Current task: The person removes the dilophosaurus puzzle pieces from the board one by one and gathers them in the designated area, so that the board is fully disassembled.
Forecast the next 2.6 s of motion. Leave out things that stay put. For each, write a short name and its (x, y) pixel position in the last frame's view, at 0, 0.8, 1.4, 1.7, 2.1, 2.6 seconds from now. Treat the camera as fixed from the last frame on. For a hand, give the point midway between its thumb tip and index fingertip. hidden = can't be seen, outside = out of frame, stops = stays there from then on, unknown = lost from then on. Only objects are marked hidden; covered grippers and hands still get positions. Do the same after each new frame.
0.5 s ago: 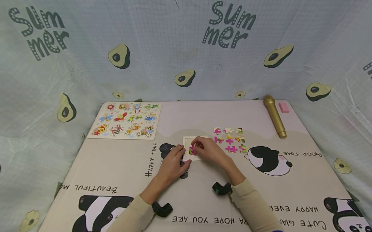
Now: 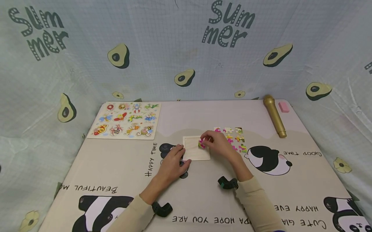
pink and green jigsaw puzzle piece: (202, 144) (214, 145) (217, 147) stops
right hand: (199, 141) (212, 140) (215, 143) stops

